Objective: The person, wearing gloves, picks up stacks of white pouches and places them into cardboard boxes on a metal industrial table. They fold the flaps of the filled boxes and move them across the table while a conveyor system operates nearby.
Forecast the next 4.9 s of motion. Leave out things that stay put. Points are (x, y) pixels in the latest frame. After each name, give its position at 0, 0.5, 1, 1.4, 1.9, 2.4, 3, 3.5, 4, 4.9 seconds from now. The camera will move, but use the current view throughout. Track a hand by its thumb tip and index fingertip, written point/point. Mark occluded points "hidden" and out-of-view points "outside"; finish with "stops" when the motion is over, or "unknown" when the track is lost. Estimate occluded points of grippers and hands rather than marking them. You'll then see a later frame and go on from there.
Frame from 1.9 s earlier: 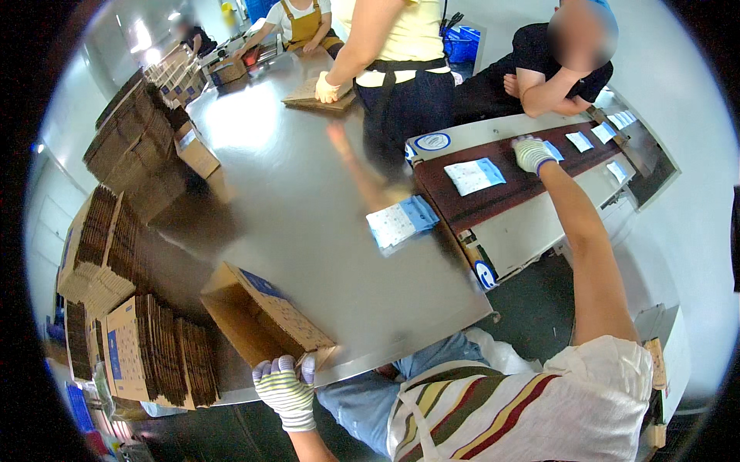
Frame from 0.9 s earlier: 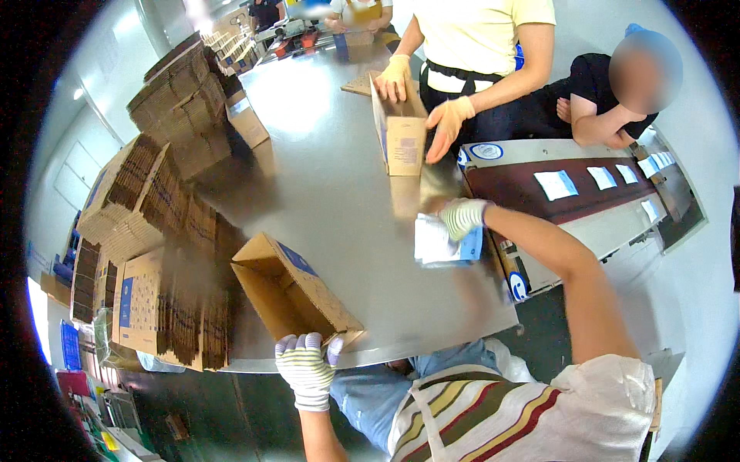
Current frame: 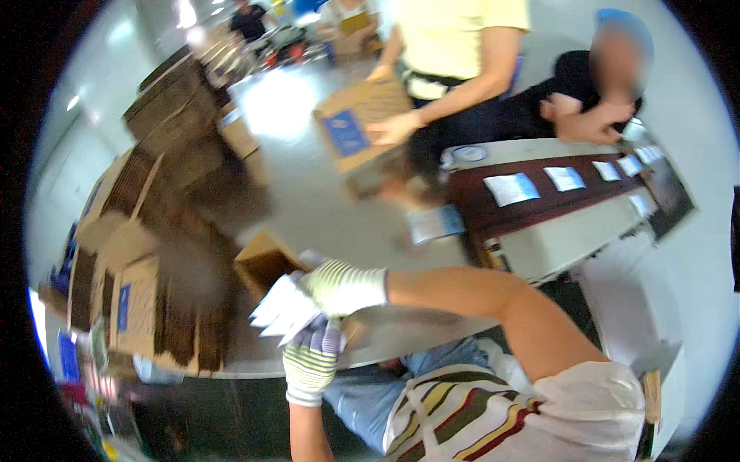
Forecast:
brown cardboard box with blue label: (283, 277) (279, 293) (282, 280) (297, 288) (294, 291) (290, 291) (318, 304) (304, 293) (290, 298) (296, 300)
stack of white and blue pouches: (289, 307) (303, 331) (315, 315) (338, 317) (335, 318) (331, 320) (338, 315) (317, 337) stops
stack of white and blue pouches: (435, 223) (435, 223) (435, 223) (435, 223) (435, 223) (421, 240) (254, 268) (288, 295) (302, 318) (324, 319)
left hand: (326, 336)/(320, 320) (299, 300)/(296, 297) (326, 308)/(313, 308) (330, 308)/(319, 309) (330, 313)/(320, 312) (330, 311)/(319, 311) (333, 304)/(326, 301) (282, 257)/(277, 260) (311, 298)/(308, 296) (316, 306)/(307, 295)
right hand: (315, 324)/(295, 281) (328, 353)/(306, 324) (332, 358)/(314, 352) (408, 278)/(403, 259) (513, 187)/(505, 176) (434, 246)/(425, 222) (286, 280)/(270, 240) (321, 303)/(297, 260) (332, 348)/(325, 340) (516, 179)/(505, 170)

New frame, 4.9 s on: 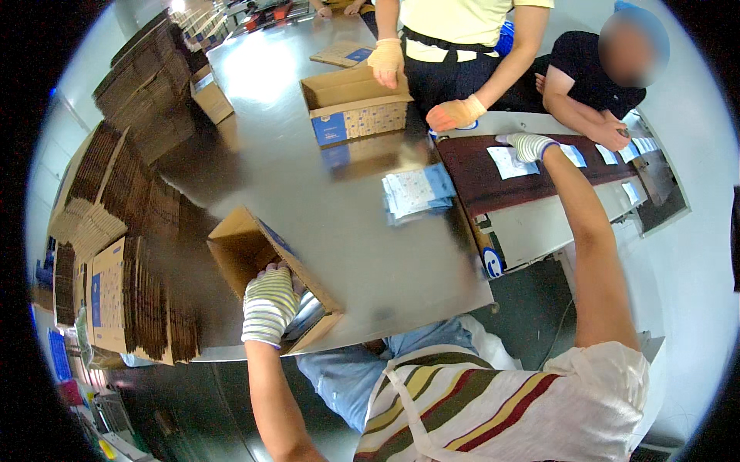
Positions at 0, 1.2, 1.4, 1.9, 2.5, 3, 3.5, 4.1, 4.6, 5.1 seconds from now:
brown cardboard box with blue label: (272, 277) (283, 265) (290, 268) (296, 258) (271, 115) (255, 36) stops
brown cardboard box with blue label: (108, 296) (108, 296) (108, 296) (108, 296) (108, 296) (105, 318) (105, 330) (297, 288) (272, 283) (279, 267)
stack of white and blue pouches: (417, 193) (372, 270) (271, 237) (242, 265) (251, 99) hidden hidden hidden hidden hidden
left hand: (292, 285)/(283, 272) (304, 275)/(289, 267) (308, 267)/(297, 259) (311, 273)/(296, 269) (255, 287)/(250, 264) (132, 268)/(116, 239) (116, 318)/(103, 291) (182, 331)/(169, 316) (227, 324)/(200, 294) (244, 285)/(222, 295)
right hand: (511, 152)/(499, 142) (388, 291)/(378, 296) (274, 265)/(253, 246) (260, 261)/(240, 203) (258, 172)/(250, 133) (311, 282)/(303, 254) (306, 285)/(300, 263) (346, 228)/(340, 228) (308, 254)/(310, 239) (294, 253)/(331, 244)

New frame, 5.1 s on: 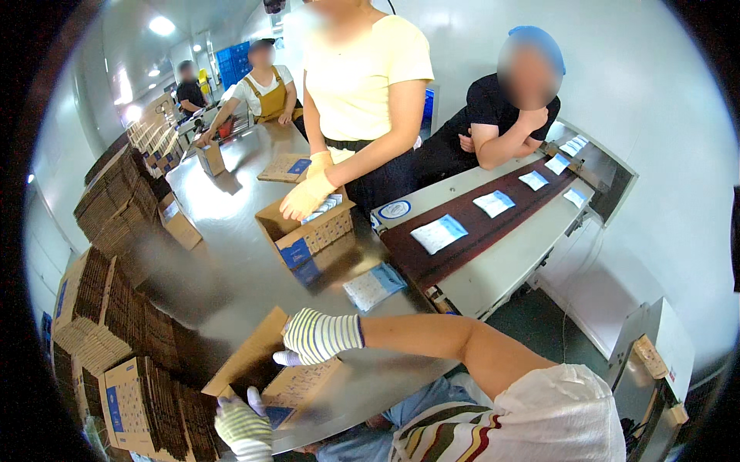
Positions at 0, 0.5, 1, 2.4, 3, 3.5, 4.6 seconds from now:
brown cardboard box with blue label: (272, 372) (273, 367) (271, 366) (233, 357) (270, 395) (264, 376) (254, 379)
left hand: (246, 390)/(229, 401) (251, 357)/(248, 367) (249, 357)/(246, 365) (244, 397)/(220, 385) (285, 457)/(271, 449) (313, 426)/(300, 410) (304, 406)/(293, 405)
right hand: (280, 358)/(309, 345) (275, 350)/(278, 342) (274, 351)/(274, 342) (271, 361)/(266, 312) (291, 409)/(263, 400) (269, 391)/(270, 378) (276, 395)/(263, 398)

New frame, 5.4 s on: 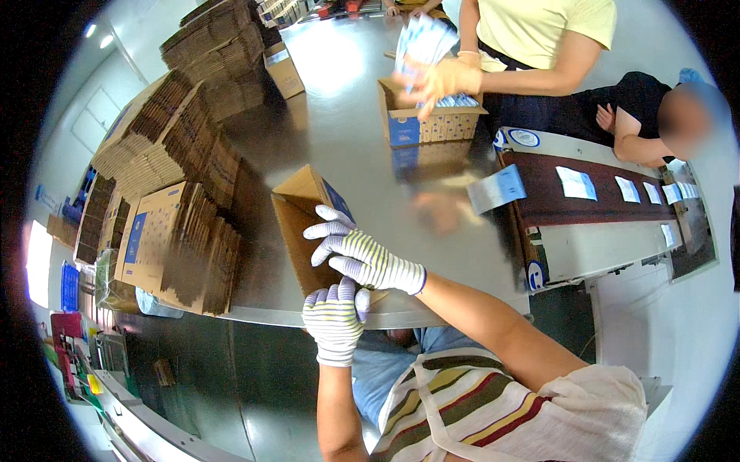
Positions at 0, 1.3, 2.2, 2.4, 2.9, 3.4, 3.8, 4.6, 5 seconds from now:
brown cardboard box with blue label: (320, 234) (332, 237) (333, 239) (334, 240) (303, 217) (336, 242) (323, 249) (332, 236) (323, 241)
stack of white and blue pouches: (496, 189) (496, 189) (478, 199) (470, 224) (357, 210) (350, 265) (355, 287) (381, 278) (378, 277)
left hand: (363, 287)/(349, 282) (374, 294)/(358, 290) (370, 294)/(352, 296) (371, 290)/(356, 287) (377, 287)/(376, 266) (335, 221)/(328, 207) (351, 262)/(346, 253) (372, 269)/(355, 262) (369, 270)/(356, 266)
right hand: (337, 264)/(325, 262) (466, 221)/(462, 209) (470, 197)/(468, 183) (464, 237)/(463, 220) (359, 246)/(349, 222) (373, 277)/(356, 237) (380, 304)/(351, 261) (473, 203)/(468, 177) (569, 181)/(559, 167)

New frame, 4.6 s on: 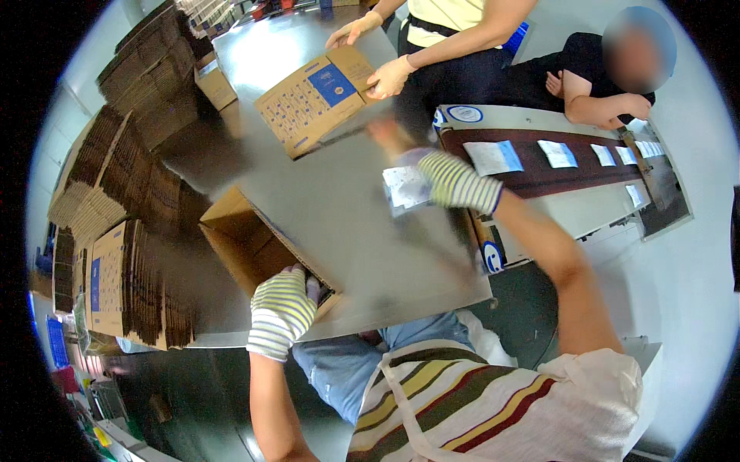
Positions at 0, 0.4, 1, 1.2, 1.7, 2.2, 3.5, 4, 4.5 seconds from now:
brown cardboard box with blue label: (268, 252) (260, 259) (261, 257) (266, 251) (271, 244) (291, 253) (278, 272) stops
stack of white and blue pouches: (317, 292) (316, 291) (314, 289) (313, 288) (324, 282) (311, 307) stops
stack of white and blue pouches: (409, 188) (409, 188) (396, 214) (382, 267) (227, 243) (271, 271) (306, 293) stops
stack of white and blue pouches: hidden hidden hidden hidden (425, 183) (425, 183) (425, 183) (421, 185) (380, 234)
left hand: (311, 282)/(296, 275) (308, 283)/(296, 279) (307, 283)/(294, 275) (312, 282)/(298, 274) (319, 282)/(305, 277) (272, 248)/(267, 241) (300, 281)/(285, 269) (300, 281)/(284, 267) (306, 275)/(290, 269)
right hand: (412, 192)/(403, 165) (521, 152)/(508, 139) (422, 219)/(409, 191) (412, 265)/(401, 238) (305, 246)/(283, 214) (292, 261)/(272, 232) (503, 145)/(495, 131) (425, 182)/(412, 163) (379, 242)/(366, 207)

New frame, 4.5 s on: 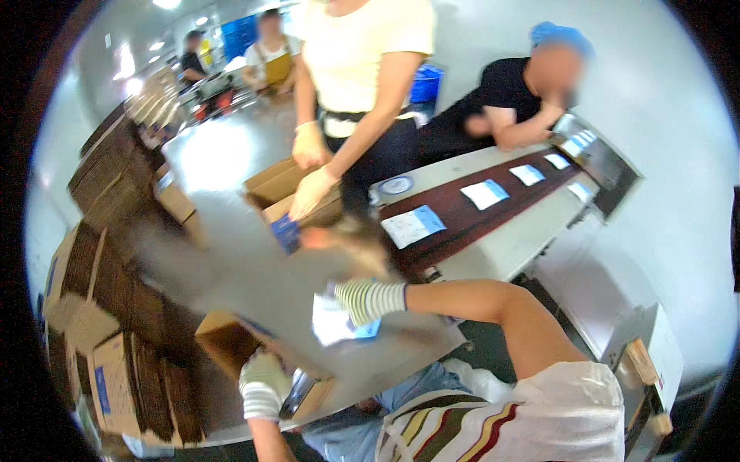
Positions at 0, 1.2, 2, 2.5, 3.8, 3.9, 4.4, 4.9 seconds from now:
brown cardboard box with blue label: (264, 364) (252, 342) (260, 354) (253, 357) (182, 159) stops
stack of white and blue pouches: (343, 318) (245, 338) (245, 338) (241, 339) hidden hidden hidden hidden
left hand: (290, 365)/(275, 363) (297, 369)/(283, 350) (279, 360)/(276, 359) (262, 363)/(250, 346) (135, 360)/(123, 334) (135, 360)/(123, 332) (136, 348)/(127, 328) outside
right hand: (346, 324)/(327, 296) (296, 401)/(276, 382) (300, 418)/(291, 404) (300, 419)/(290, 409) (298, 372)/(286, 349) (298, 369)/(287, 348) (300, 358)/(289, 343) (297, 336)/(288, 325)

